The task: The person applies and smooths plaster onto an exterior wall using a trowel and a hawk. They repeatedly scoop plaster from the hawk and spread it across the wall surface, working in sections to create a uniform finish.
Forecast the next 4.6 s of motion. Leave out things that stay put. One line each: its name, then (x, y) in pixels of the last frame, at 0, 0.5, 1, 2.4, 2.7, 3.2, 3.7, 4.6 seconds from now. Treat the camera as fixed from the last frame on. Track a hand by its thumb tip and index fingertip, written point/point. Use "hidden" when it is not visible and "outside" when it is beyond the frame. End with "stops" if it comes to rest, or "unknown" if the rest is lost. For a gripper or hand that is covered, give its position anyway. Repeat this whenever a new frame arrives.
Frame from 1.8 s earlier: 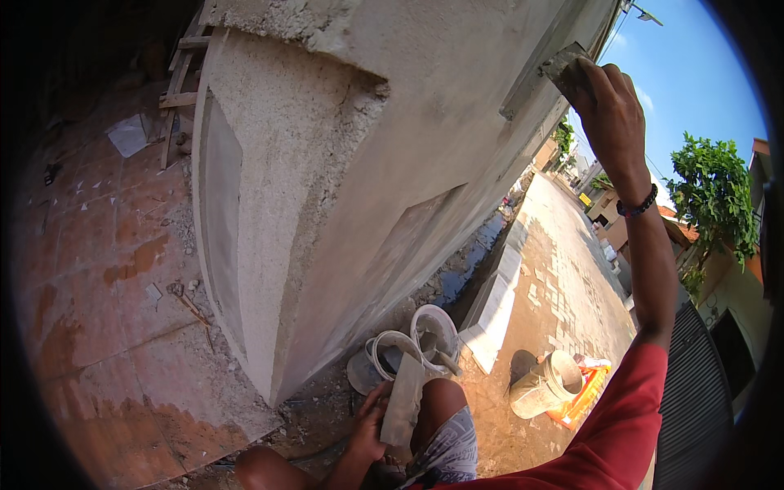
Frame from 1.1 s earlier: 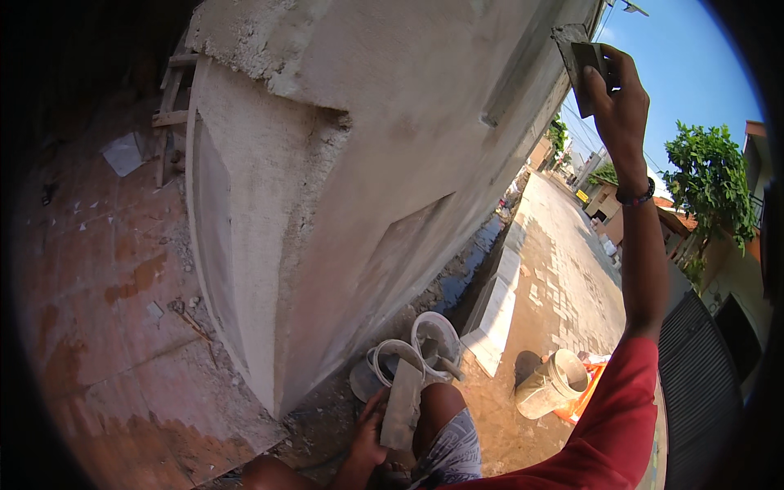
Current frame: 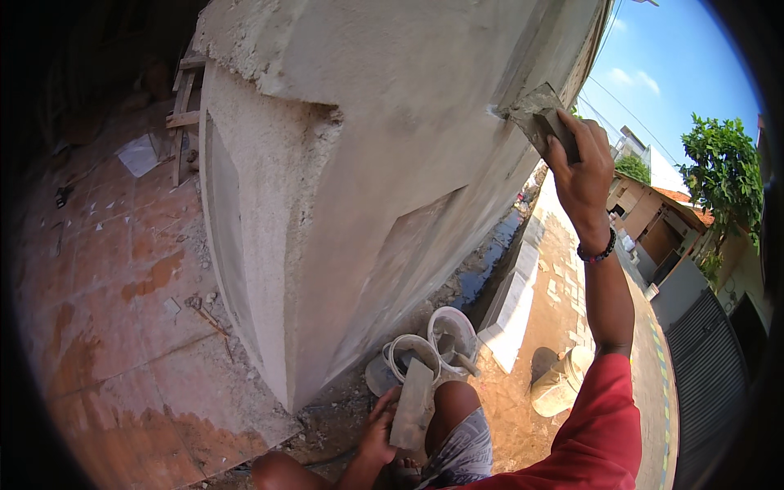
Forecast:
small metal plastering trowel: (543, 119) (561, 77) (564, 64) (539, 104) (518, 190) (472, 306) (464, 361) (484, 323)
rectangular plaster hawk: (412, 404) (418, 404) (420, 409) (414, 410) (414, 410) (418, 366) (419, 361) (427, 359)
left hand: (397, 408)/(395, 389) (402, 407)/(402, 389) (402, 411)/(401, 392) (399, 413)/(399, 394) (396, 412)/(398, 393) (395, 379)/(413, 365) (400, 368)/(416, 354) (409, 363)/(408, 335)
right hand: (556, 141)/(563, 114) (572, 98)/(571, 72) (574, 84)/(577, 61) (547, 104)/(555, 90) (531, 188)/(528, 171) (483, 316)/(476, 289) (474, 366)/(473, 344) (492, 336)/(500, 320)

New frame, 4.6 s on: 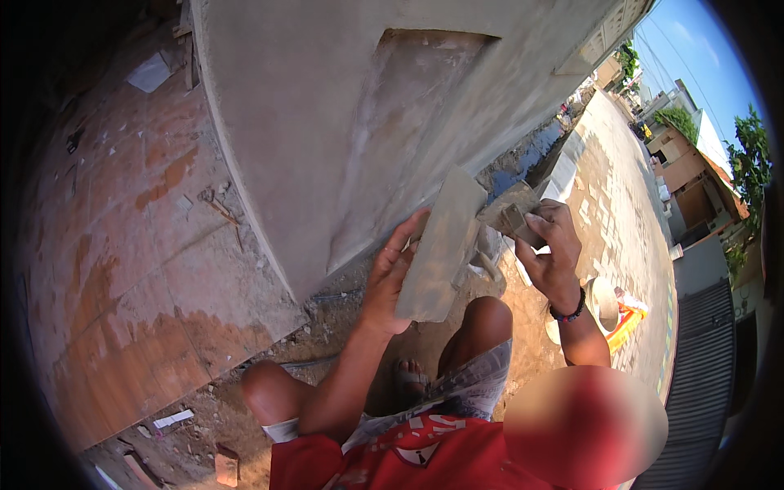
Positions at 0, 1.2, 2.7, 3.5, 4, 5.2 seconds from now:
small metal plastering trowel: (513, 214) outside outside hidden outside outside
rectangular plaster hawk: (441, 247) (454, 245) (468, 251) (452, 249) (451, 251) (462, 245)
left hand: (419, 249)/(423, 216) (430, 243)/(442, 217) (446, 246)/(457, 217) (425, 252)/(434, 227) (427, 252)/(436, 227) (436, 246)/(448, 216)
right hand: (520, 233)/(533, 215) (584, 9)/outside outside unknown

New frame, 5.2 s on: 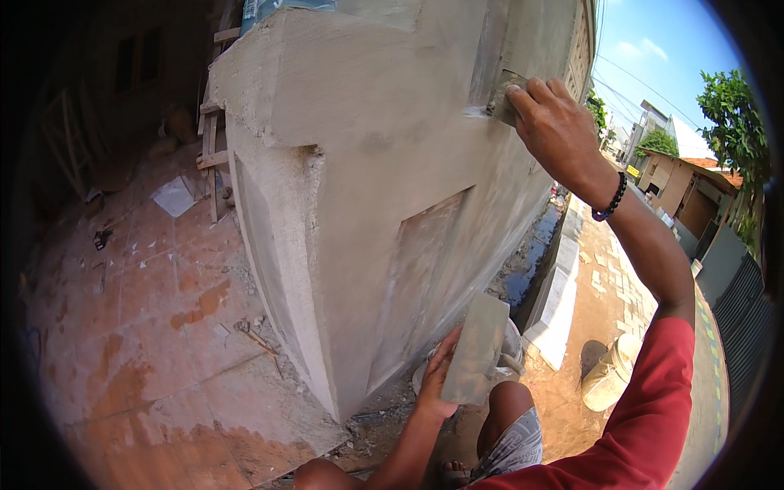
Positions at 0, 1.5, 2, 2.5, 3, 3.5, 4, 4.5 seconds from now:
small metal plastering trowel: (506, 98) (526, 6) (510, 65) (514, 84) (517, 102) (524, 79) (530, 57) (526, 44)
rectangular plaster hawk: (477, 349) (473, 350) (476, 349) (498, 350) (472, 352) (467, 352) (472, 354) (466, 347)
right hand: (525, 114)/(518, 96) (542, 21)/(543, 9) (530, 75)/(525, 67) outside (519, 104)/(533, 93) (524, 80)/(538, 75) (532, 55)/(545, 52) (533, 40)/(547, 35)

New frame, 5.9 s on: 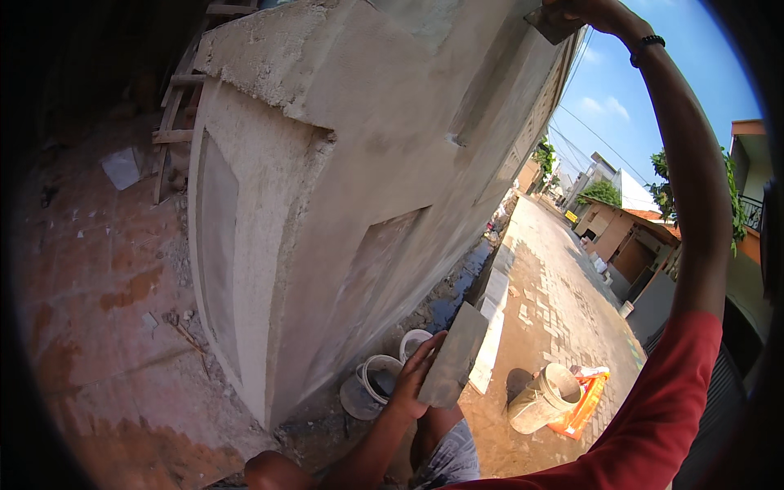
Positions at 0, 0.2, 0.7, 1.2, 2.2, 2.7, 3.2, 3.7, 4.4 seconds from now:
small metal plastering trowel: (551, 22) (571, 13) (496, 137) (557, 4) (481, 143) (484, 128) (465, 158) (473, 200) (475, 151)
rectangular plaster hawk: (453, 356) (458, 358) (454, 354) (504, 333) (465, 470) (575, 347) (569, 363) (575, 339) (489, 367)
left hand: (433, 356)/(442, 335) (439, 358)/(448, 337) (436, 353)/(444, 335) (484, 334)/(490, 319) outside/(422, 467) (611, 328)/(527, 348) (577, 370)/(537, 348) (604, 317)/(531, 337) (427, 323)/(431, 338)
right hand: (559, 11)/(553, 12) (583, 19)/(573, 8) (506, 129)/(486, 123) outside (477, 145)/(489, 146) (484, 130)/(493, 137) (459, 157)/(474, 161) (467, 195)/(477, 203) (485, 150)/(487, 154)

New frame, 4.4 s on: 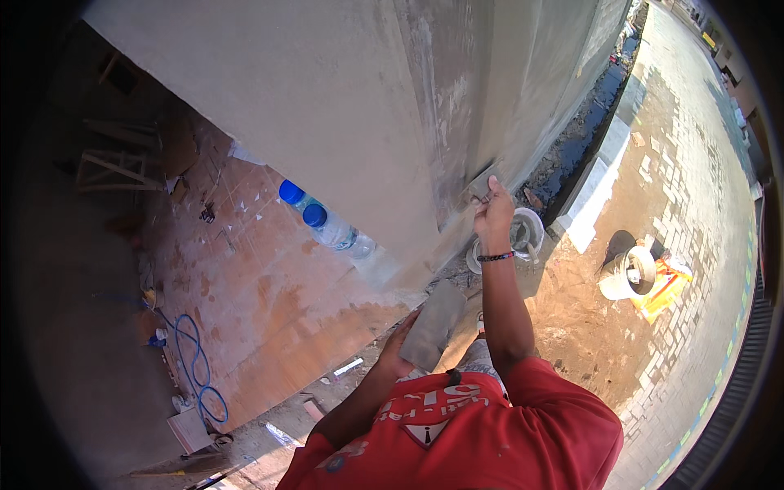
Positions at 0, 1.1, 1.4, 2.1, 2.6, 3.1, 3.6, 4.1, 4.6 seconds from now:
small metal plastering trowel: (483, 184) (492, 220) (482, 216) (496, 189) (574, 170) (500, 203) (517, 174) (513, 161) (497, 128)
left hand: (414, 321)/(428, 313) (411, 312)/(430, 315) (408, 312)/(426, 315) (409, 314)/(425, 315) (416, 317)/(432, 314) (409, 316)/(423, 315) (411, 318)/(426, 312) (415, 305)/(435, 305) (416, 308)/(434, 304)
right hand: (492, 177)/(493, 183) (494, 230)/(489, 220) (487, 223)/(480, 216) (491, 199)/(488, 185) (576, 197)/(573, 164) (494, 204)/(505, 192) (514, 172)/(523, 167) (505, 161)/(515, 150) (490, 141)/(505, 125)

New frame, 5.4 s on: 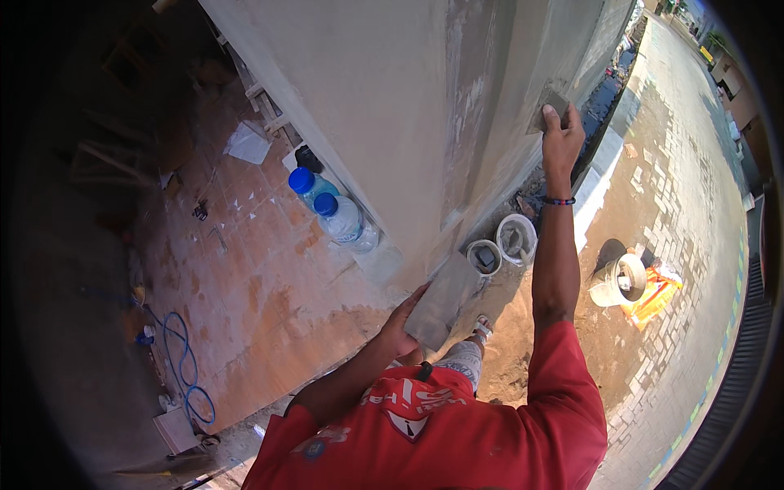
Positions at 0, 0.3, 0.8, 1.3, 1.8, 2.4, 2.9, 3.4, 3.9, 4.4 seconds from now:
small metal plastering trowel: (551, 107) (554, 257) (520, 286) (541, 230) (522, 152) (541, 132) (510, 144) (507, 147) (498, 152) (508, 186)
rectangular plaster hawk: (442, 301) (450, 276) (484, 272) (454, 291) (430, 307) (427, 307) (421, 310) (412, 310) (403, 309) (397, 310)
left hand: (422, 293)/(439, 288) (427, 273)/(450, 268) (461, 268)/(479, 249) (437, 284)/(453, 273) (410, 297)/(428, 296) (407, 300)/(424, 298) (402, 303)/(421, 301) (395, 303)/(416, 304) (387, 307)/(408, 305) (378, 303)/(403, 305)
right hand: (548, 111)/(557, 102) (560, 263)/(564, 240) (523, 307)/(534, 295) (552, 233)/(551, 219) (519, 160)/(537, 152) (536, 139)/(548, 137) (484, 154)/(518, 151) (482, 156)/(516, 154) (474, 160)/(506, 155) (503, 189)/(522, 186)

